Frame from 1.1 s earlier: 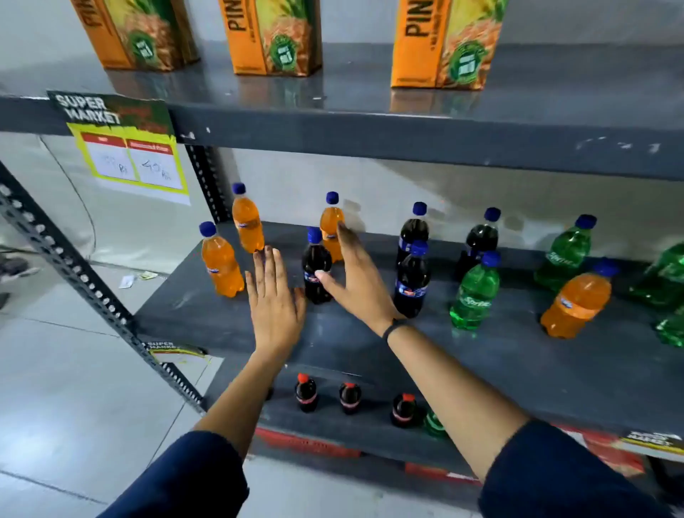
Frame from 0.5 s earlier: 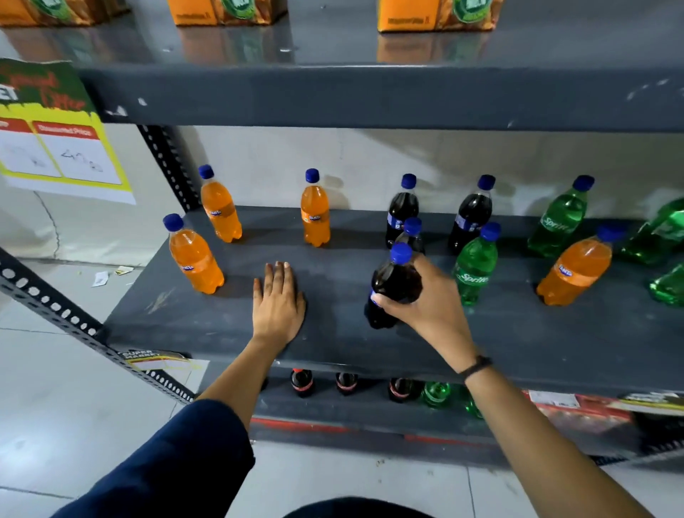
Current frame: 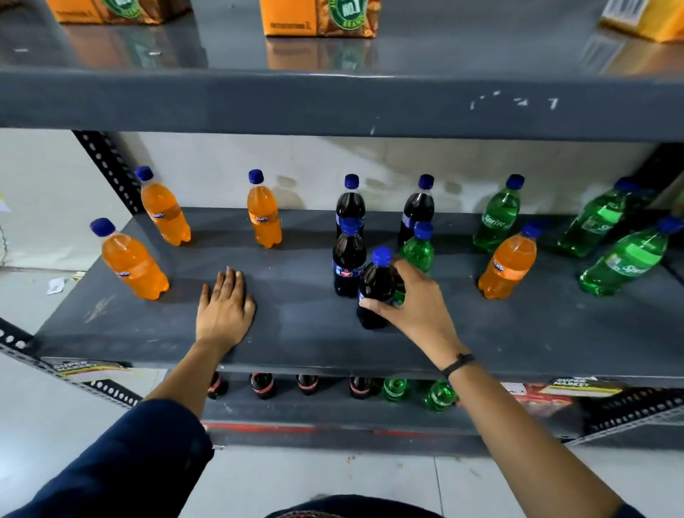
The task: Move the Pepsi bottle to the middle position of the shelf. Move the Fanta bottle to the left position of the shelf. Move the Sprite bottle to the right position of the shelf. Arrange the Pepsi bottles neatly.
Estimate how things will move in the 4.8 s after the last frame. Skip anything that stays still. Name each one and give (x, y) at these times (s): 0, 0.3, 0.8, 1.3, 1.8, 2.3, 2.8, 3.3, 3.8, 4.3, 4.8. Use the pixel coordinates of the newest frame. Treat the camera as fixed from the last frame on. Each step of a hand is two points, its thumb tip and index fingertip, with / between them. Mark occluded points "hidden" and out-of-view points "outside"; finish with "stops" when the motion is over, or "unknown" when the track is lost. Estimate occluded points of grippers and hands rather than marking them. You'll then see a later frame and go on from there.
Pepsi bottle with blue cap: (376, 289) (376, 290) (376, 290) (376, 290) (376, 290) (376, 290) (376, 290) (376, 290) (376, 290) (376, 290) (425, 261)
orange Fanta bottle: (510, 264) (510, 264) (503, 287) (272, 273) (263, 256) stops
green Sprite bottle: (417, 256) (417, 256) (417, 256) (417, 256) (417, 256) (417, 256) (413, 267) (521, 257) (524, 265) stops
left hand: (246, 294)/(234, 271) (246, 294)/(234, 272) (244, 296)/(232, 273) (243, 297)/(232, 273) (244, 296)/(231, 272) (276, 338)/(267, 305) (327, 305)/(313, 279) stops
right hand: (362, 301)/(382, 267) (474, 257)/(531, 236) (471, 305)/(504, 284) (246, 298)/(273, 262) (241, 273)/(268, 244) (370, 320)/(375, 314) (396, 299)/(420, 257) (494, 280)/(524, 255) (501, 288)/(534, 259) (360, 337)/(394, 292) (396, 281)/(422, 270)

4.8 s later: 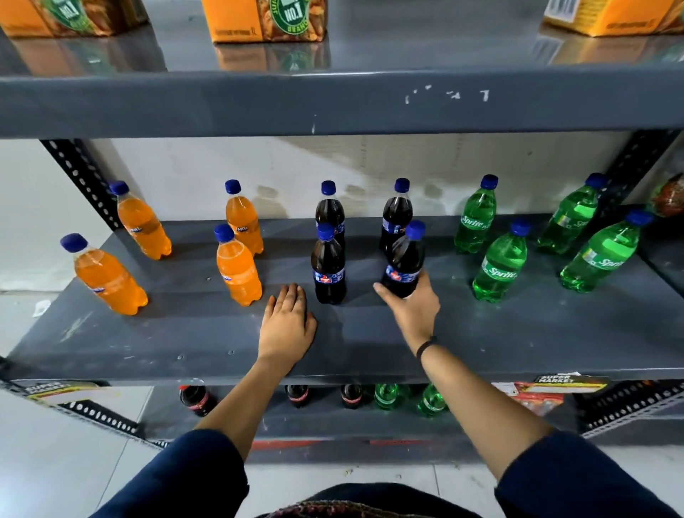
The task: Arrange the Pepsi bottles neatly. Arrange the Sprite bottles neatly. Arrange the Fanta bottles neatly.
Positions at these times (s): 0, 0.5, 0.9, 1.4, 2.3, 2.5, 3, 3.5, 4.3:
green Sprite bottle: (500, 264) (500, 264) (500, 264) (500, 264) (487, 264) (484, 260) (476, 259) (494, 268) (494, 268)
left hand: (308, 309)/(297, 284) (327, 305)/(297, 281) (342, 297)/(308, 280) (342, 305)/(305, 292) (501, 294)/(472, 280) (502, 288)/(472, 274) (503, 290)/(470, 275) (333, 322)/(326, 314) (140, 295)/(98, 298)
right hand: (376, 285)/(402, 273) (379, 291)/(418, 271) (389, 291)/(420, 282) (407, 296)/(432, 282) (568, 280)/(598, 272) (571, 281)/(596, 277) (578, 286)/(611, 275) (386, 329)/(398, 311) (215, 289)/(255, 274)

